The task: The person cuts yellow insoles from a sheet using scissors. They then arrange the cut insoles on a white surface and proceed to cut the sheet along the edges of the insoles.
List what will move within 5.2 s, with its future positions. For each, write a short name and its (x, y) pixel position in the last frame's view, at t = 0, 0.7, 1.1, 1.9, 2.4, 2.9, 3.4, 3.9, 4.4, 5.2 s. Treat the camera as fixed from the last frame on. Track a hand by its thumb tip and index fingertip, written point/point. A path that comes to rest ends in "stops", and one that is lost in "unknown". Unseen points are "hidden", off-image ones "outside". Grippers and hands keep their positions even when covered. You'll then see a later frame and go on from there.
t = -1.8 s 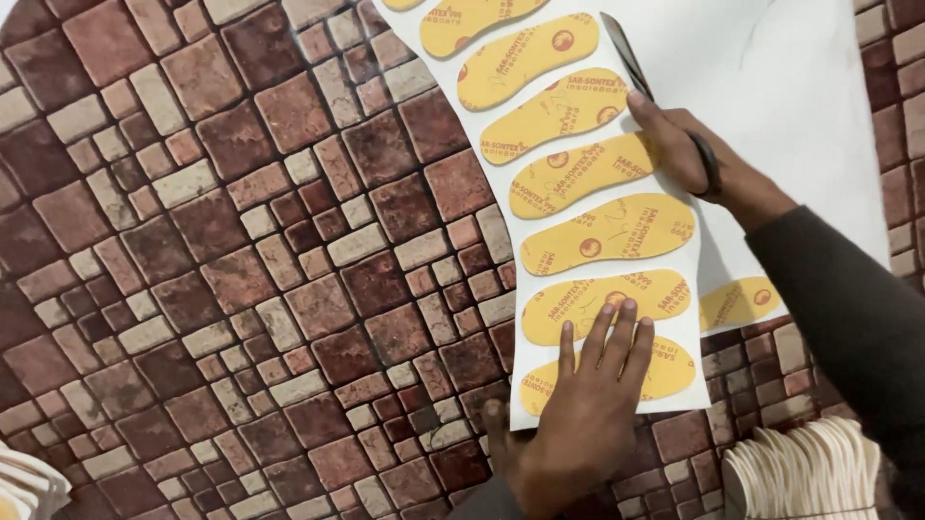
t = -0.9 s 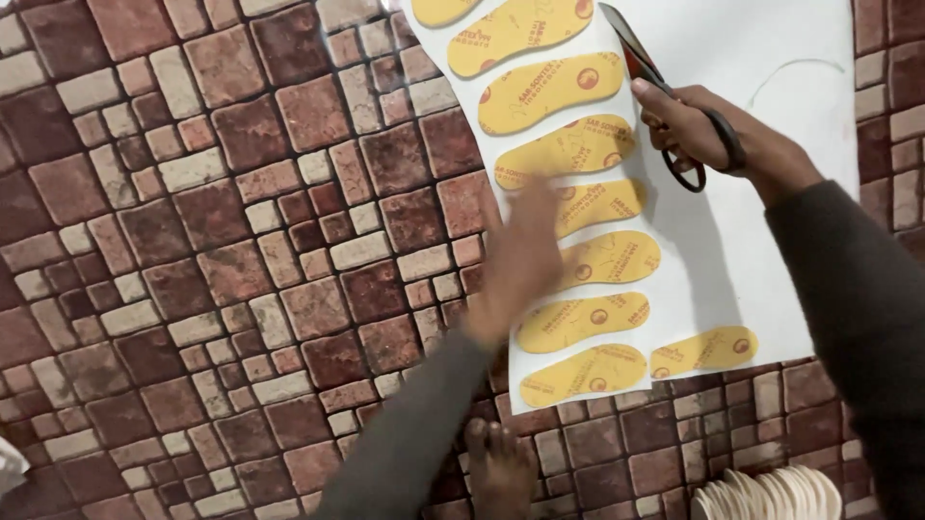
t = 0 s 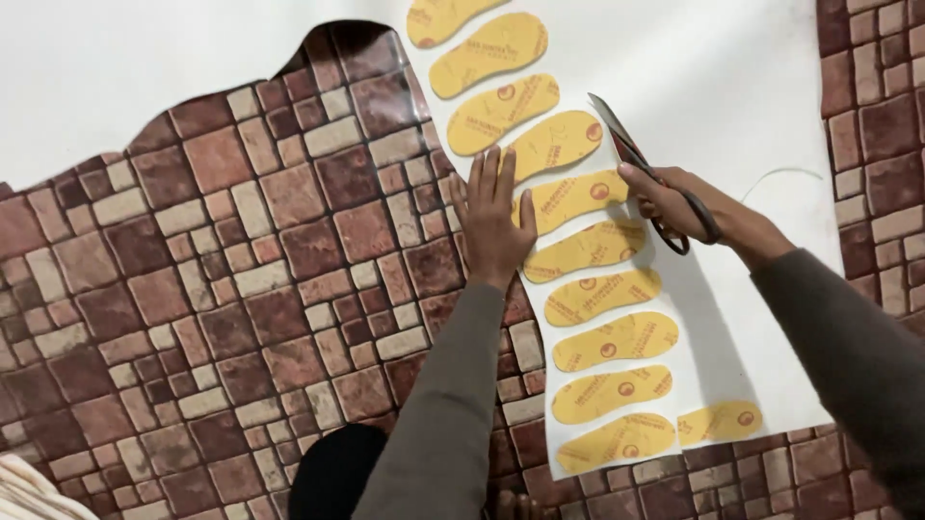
red and black scissors: (640, 170) (641, 140) (621, 133) (601, 117) (596, 123) (583, 106) (587, 74) (574, 39) (559, 0) outside
left hand: (528, 191)/(513, 151) (505, 203)/(512, 152) (502, 202)/(512, 154) (501, 202)/(514, 157) (501, 185)/(496, 147) (494, 113)/(461, 60) (490, 113)/(470, 64) (490, 117)/(470, 68) (483, 113)/(470, 73) (488, 118)/(473, 76)
right hand: (619, 168)/(644, 207) (616, 145)/(654, 181) (578, 132)/(623, 180) (556, 99)/(587, 162) (575, 116)/(585, 159) (553, 99)/(571, 154) (561, 62)/(579, 131) (528, 22)/(556, 95) outside/(565, 45) outside/(598, 11)

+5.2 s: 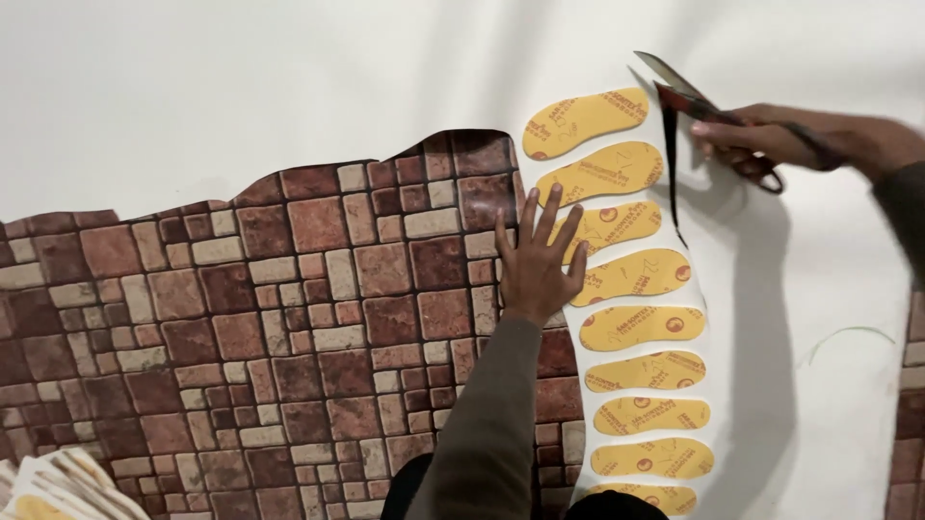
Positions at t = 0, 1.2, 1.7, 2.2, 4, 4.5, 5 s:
red and black scissors: (711, 114) (705, 65) (659, 74) (633, 76) hidden (558, 222) (637, 501)
white strip with a row of yellow insoles: (639, 302) (639, 302) (639, 302) (639, 302) (639, 302) (639, 302) (645, 328)
yellow insole on white backing: (643, 498) (643, 498) (643, 498) (643, 498) (643, 498) (643, 498) (616, 518)
left hand: (586, 244)/(581, 204) (585, 238)/(583, 205) (581, 238)/(578, 205) (581, 239)/(579, 206) (578, 236)/(579, 204) (591, 248)/(589, 200) (570, 285)/(566, 257)
right hand: (697, 135)/(717, 173) (719, 112)/(749, 82) (668, 117)/(658, 84) (642, 117)/(641, 84) unknown

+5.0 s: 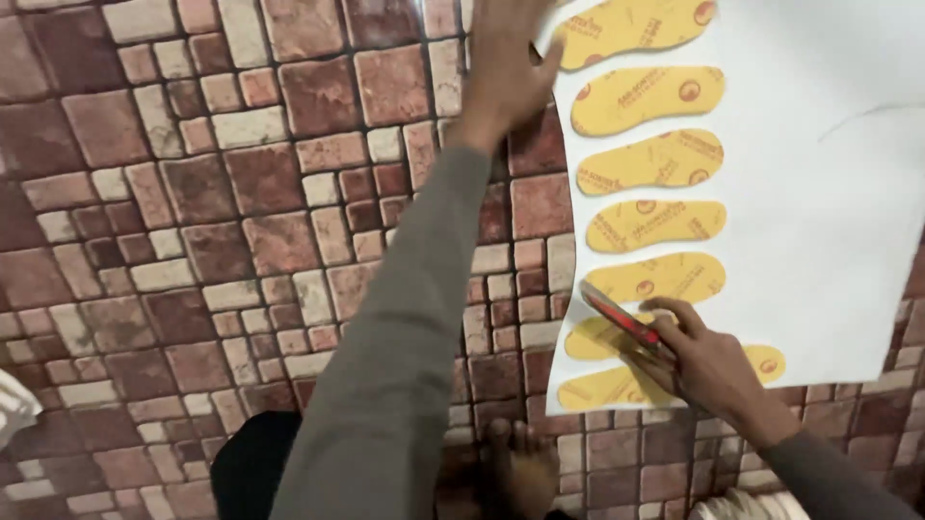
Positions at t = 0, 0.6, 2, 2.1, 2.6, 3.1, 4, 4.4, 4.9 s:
red and black scissors: (636, 326) (489, 290) (583, 34) (594, 45) (563, 246) (542, 387) (503, 380) (510, 370) (525, 361)
white strip with a row of yellow insoles: (649, 131) (582, 96) (348, 244) (350, 248) (641, 218) (717, 237) stops
yellow insole on white backing: (614, 389) (452, 381) (45, 456) (37, 458) (336, 304) (438, 302) (446, 308) (445, 307) (443, 301)
yellow insole on white backing: (614, 337) (475, 320) (111, 433) (106, 436) (411, 289) (499, 310) (509, 319) (505, 321) (499, 317)
left hand: (565, 31)/outside (402, 324)/(385, 312) (90, 348)/(74, 339) (85, 344)/(75, 338) (334, 286)/(310, 246) (459, 304)/(436, 271) (483, 302)/(469, 285) (476, 308)/(464, 289) (478, 309)/(464, 289)
right hand: (634, 362)/(653, 333) (475, 331)/(499, 298) (555, 94)/(595, 66) (562, 109)/(595, 63) (503, 459)/(505, 425) (511, 412)/(529, 431) (495, 383)/(474, 397) (512, 377)/(507, 402) (516, 370)/(518, 398)

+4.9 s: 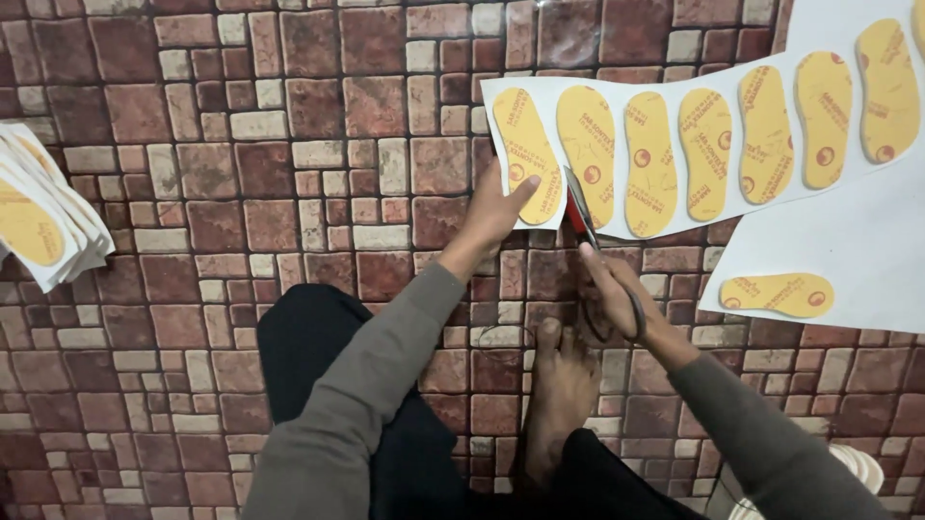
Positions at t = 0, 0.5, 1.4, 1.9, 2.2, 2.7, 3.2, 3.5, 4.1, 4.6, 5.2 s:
red and black scissors: (588, 241) (594, 222) (574, 179) (592, 160) (579, 163) (558, 260) (565, 235) (574, 238) (575, 235) (577, 213) (580, 195)
white strip with a row of yellow insoles: (793, 127) (791, 125) (788, 129) (789, 131) (790, 132) (741, 113) (752, 114) (762, 120) (750, 130) stops
yellow insole on white backing: (526, 155) (525, 156) (522, 162) (480, 131) (424, 128) stops
yellow insole on white backing: (587, 155) (586, 153) (586, 157) (577, 152) (578, 154) (533, 121) (537, 124) (536, 129) (531, 143) stops
left hand: (554, 175)/(538, 166) (550, 173)/(537, 167) (538, 176)/(532, 169) (497, 164)/(471, 141) (508, 161)/(470, 126) (525, 153)/(521, 149) (566, 140)/(541, 144) (567, 149)/(541, 146) (565, 165)/(539, 156) (560, 163)/(539, 162) (553, 164)/(537, 164)
right hand: (582, 242)/(573, 286) (586, 219)/(601, 260) (545, 169)/(560, 213) (552, 169)/(577, 191) (564, 198)/(589, 192) (522, 277)/(528, 290) (552, 237)/(526, 272) (561, 238)/(544, 276) (544, 214)/(523, 256) (553, 184)/(546, 243) (560, 190)/(558, 251)

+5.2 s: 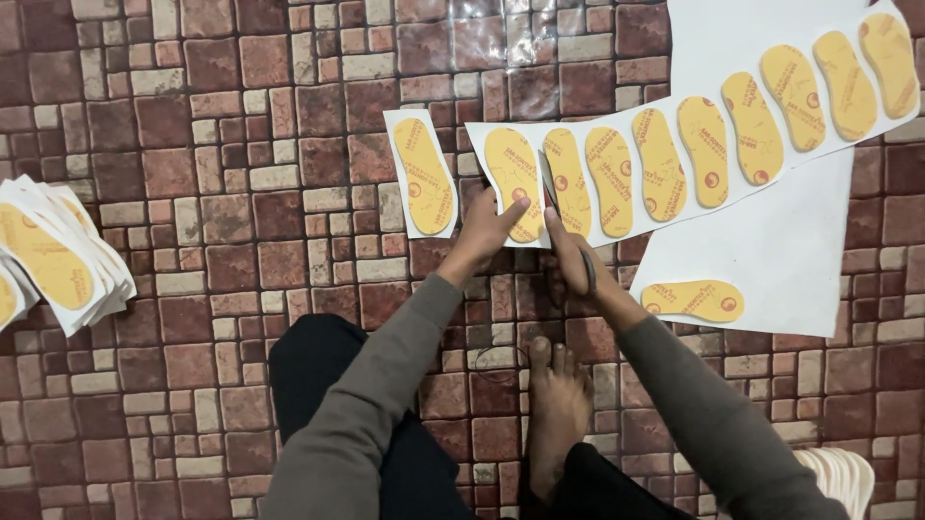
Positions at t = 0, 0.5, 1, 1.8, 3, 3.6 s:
red and black scissors: (556, 214) (559, 203) (558, 184) (560, 189) (860, 91) outside
white strip with a row of yellow insoles: (694, 155) (696, 154) (698, 155) (734, 138) (730, 136) (768, 98)
yellow insole on white backing: (513, 183) (513, 184) (513, 184) (437, 158) stops
left hand: (533, 194)/(520, 196) (530, 195)/(518, 196) (527, 196)/(519, 194) (450, 188)/(401, 141) (580, 187)/(581, 179) (569, 183)/(568, 174)
right hand: (539, 210)/(542, 264) (542, 187)/(551, 238) (536, 169)/(552, 219) (543, 227)/(574, 219) (833, 105)/(855, 116) (924, 52)/outside

